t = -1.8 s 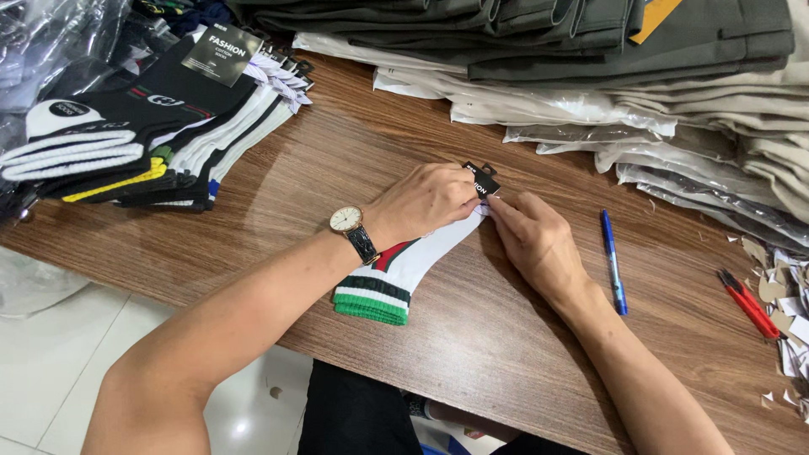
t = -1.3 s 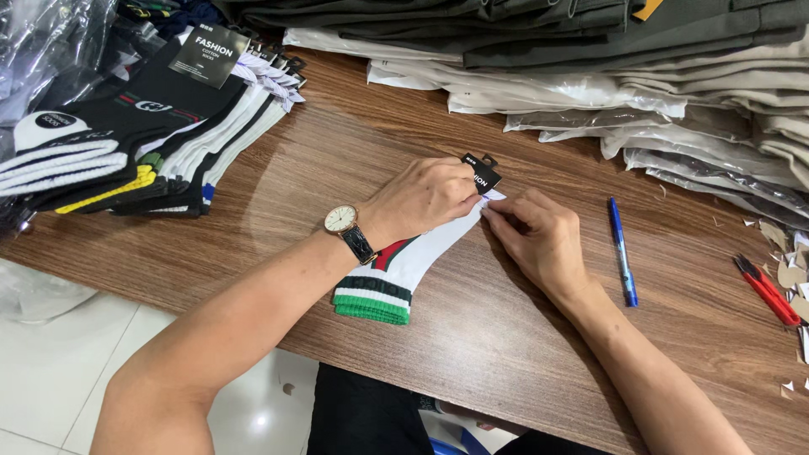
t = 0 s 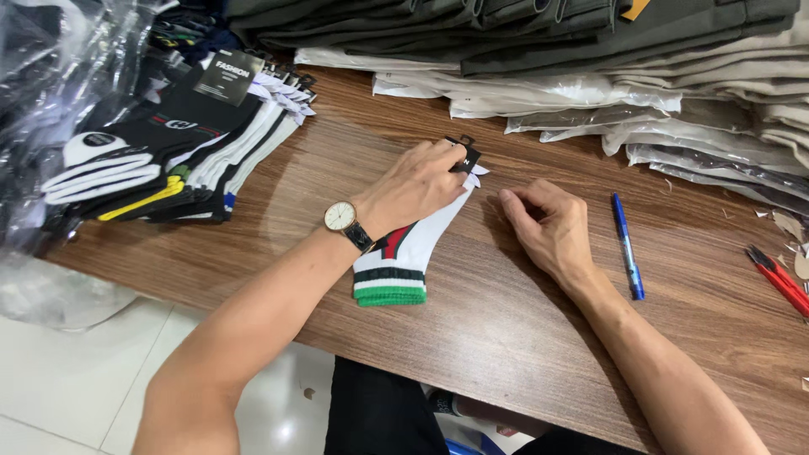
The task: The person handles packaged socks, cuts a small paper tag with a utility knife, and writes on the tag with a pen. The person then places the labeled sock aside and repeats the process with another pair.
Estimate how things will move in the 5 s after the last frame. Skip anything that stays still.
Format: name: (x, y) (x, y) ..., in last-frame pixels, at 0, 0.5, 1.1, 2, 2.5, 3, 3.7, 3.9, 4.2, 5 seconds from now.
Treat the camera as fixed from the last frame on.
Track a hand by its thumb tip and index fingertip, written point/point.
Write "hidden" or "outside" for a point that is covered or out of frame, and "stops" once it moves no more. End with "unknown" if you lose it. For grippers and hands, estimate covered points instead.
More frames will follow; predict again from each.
white socks with green cuff and red stripe: (415, 234) (401, 234) (269, 130) (131, 134) (57, 142) (61, 106) hidden hidden hidden hidden
left hand: (465, 191)/(453, 187) (450, 243)/(447, 190) (260, 219)/(257, 180) (132, 272)/outside (51, 230)/(17, 163) (32, 168)/(35, 124) (521, 367)/(551, 298) (576, 359)/(620, 303) (558, 354)/(599, 313) (556, 337)/(580, 313)
right hand: (507, 197)/(508, 194) (463, 172)/(474, 162) outside (252, 93)/(272, 123) (220, 99)/(235, 107) (207, 59)/(234, 81) (731, 301)/(725, 295) outside outside outside

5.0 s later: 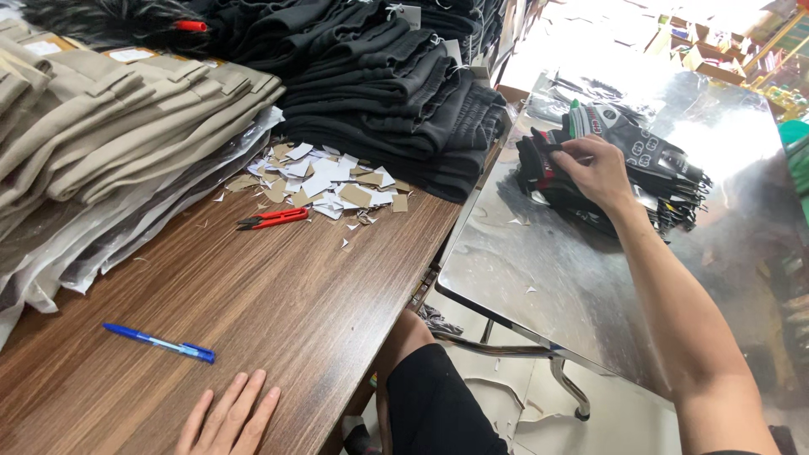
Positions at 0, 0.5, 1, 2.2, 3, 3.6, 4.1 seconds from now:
gray Nike socks with red band: (594, 181) (583, 187) (585, 135) outside outside outside outside
left hand: (278, 436)/(274, 389) outside/(274, 393) outside/(277, 386) outside outside outside outside
right hand: (557, 155)/(560, 148) (548, 164)/(552, 160) (596, 114)/(600, 116) (191, 413)/(173, 397) (229, 375)/(210, 348) (217, 387)/(198, 365) (339, 180)/(333, 172)

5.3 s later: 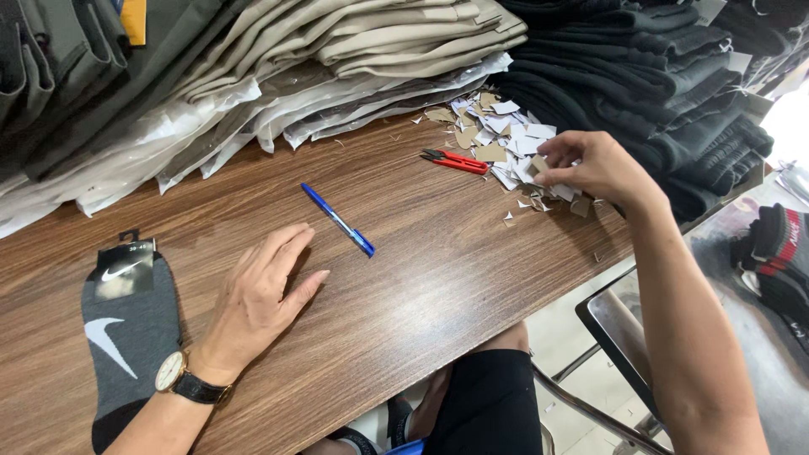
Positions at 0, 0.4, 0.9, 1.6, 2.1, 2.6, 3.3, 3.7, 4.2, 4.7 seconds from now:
small white paper tag: (541, 167) (487, 174) (322, 281) (318, 269) (318, 267) (312, 266) (284, 259) (343, 268) (314, 248) (307, 255)
left hand: (324, 281)/(310, 233) (324, 283)/(315, 243) (315, 283)/(321, 249) (312, 273)/(315, 253) (311, 272)/(315, 254) (305, 266)/(306, 252) (283, 254)/(286, 245) (341, 276)/(346, 257) (312, 258)/(314, 238) (308, 261)/(309, 240)
right hand: (538, 180)/(540, 154) (488, 171)/(473, 149) (420, 260)/(434, 207) (478, 248)/(487, 200) (645, 276)/(635, 272) (637, 278)/(648, 248) outside/(622, 389) (506, 360)/(499, 334) (382, 280)/(379, 258) (370, 286)/(371, 265)

